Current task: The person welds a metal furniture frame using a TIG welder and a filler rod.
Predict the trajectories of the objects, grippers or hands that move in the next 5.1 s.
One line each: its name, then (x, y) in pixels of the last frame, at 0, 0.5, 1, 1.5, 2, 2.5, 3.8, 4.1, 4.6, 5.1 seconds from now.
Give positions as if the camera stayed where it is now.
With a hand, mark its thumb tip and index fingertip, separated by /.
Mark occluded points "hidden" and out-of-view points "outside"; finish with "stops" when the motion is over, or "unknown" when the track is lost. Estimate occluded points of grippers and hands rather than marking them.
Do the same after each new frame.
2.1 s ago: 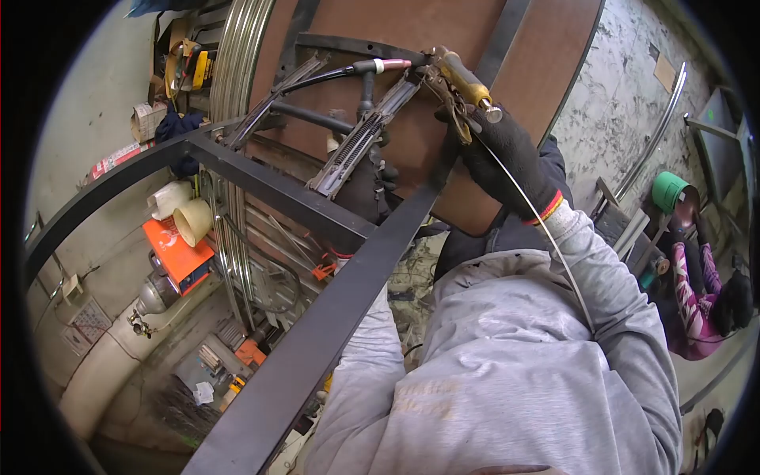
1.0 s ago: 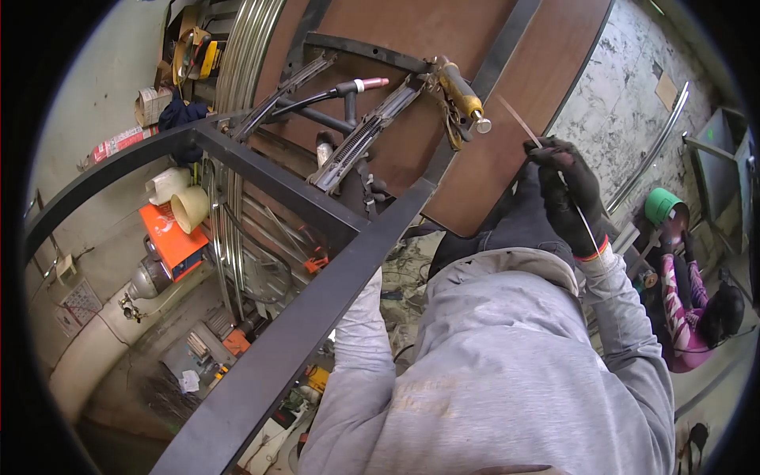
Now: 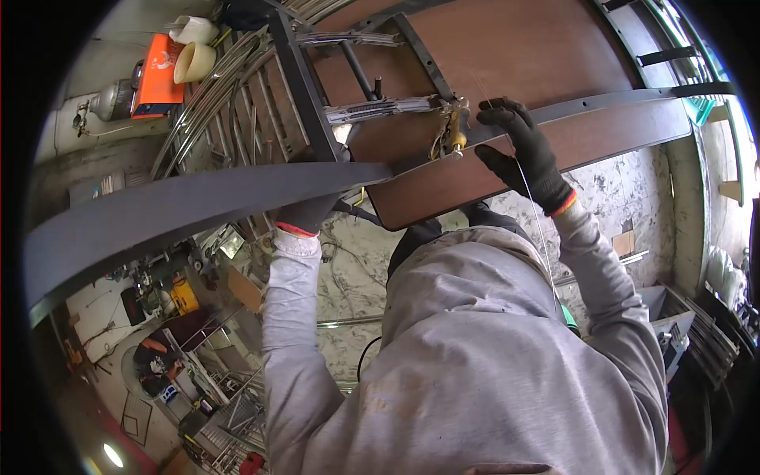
TIG welding torch with pink nozzle: (360, 121) (356, 144) (334, 180) (311, 222) (339, 277) (429, 141) (417, 130) (417, 126) stops
thin metal filler rod: (522, 178) (500, 191) (501, 178) (514, 173) (616, 91) (602, 118) (463, 204) (462, 204) (458, 204) (456, 203)
yellow-handled locking pliers: (452, 125) (446, 134) (447, 129) (448, 128) (503, 10) (564, 61) hidden hidden hidden hidden
left hand: (348, 164)/(340, 157) (299, 143)/(308, 135) (304, 164)/(305, 146) (299, 245)/(296, 219) (329, 310)/(318, 271) (423, 190)/(407, 143) (416, 144)/(417, 143) (419, 147)/(413, 140) (419, 148)/(405, 135) (418, 146)/(410, 139)
right hand: (483, 149)/(482, 117) (451, 152)/(446, 143) (449, 150)/(443, 141) (442, 152)/(441, 142) (553, 8)/outside (583, 83)/(585, 68) (454, 157)/(451, 140) stops

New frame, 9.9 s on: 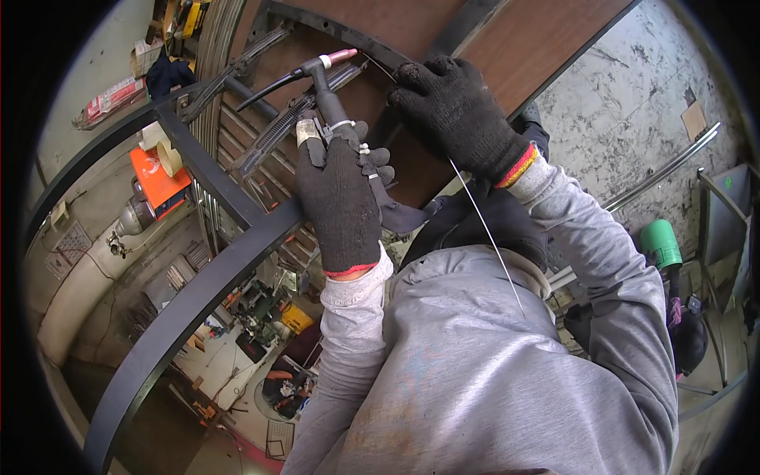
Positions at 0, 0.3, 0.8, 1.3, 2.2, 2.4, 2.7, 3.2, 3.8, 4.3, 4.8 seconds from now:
left hand: (342, 138)/(330, 121) (342, 136)/(335, 122) (345, 131)/(353, 128) (343, 139)/(334, 123) (340, 132)/(346, 127) (340, 135)/(340, 125) (340, 129)/(348, 126) stops

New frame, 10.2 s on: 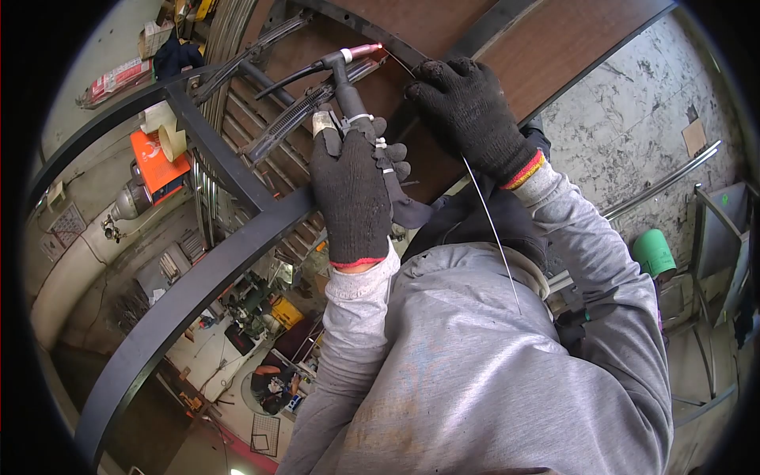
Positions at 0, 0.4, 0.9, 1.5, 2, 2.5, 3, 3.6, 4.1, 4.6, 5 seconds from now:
TIG welding torch with pink nozzle: (349, 102) (350, 102) (352, 103) (404, 125) (451, 182) (448, 139) (355, 114) (356, 102) stops
thin metal filler rod: (467, 164) (467, 164) (493, 169) (523, 151) (590, 207) (564, 211) (482, 200) (480, 165) stops
left hand: (361, 130)/(364, 124) (361, 127)/(364, 122) (365, 129)/(367, 123) (416, 172)/(412, 148) (456, 221)/(408, 162) (448, 191)/(434, 145) (369, 143)/(372, 126) (365, 130)/(364, 122) stops
right hand: (431, 106)/(413, 88) (432, 107)/(413, 89) (444, 112)/(426, 94) (496, 75)/(493, 54) (587, 153)/(590, 136) (553, 157)/(551, 140) (432, 143)/(418, 125) (436, 108)/(415, 93) stops

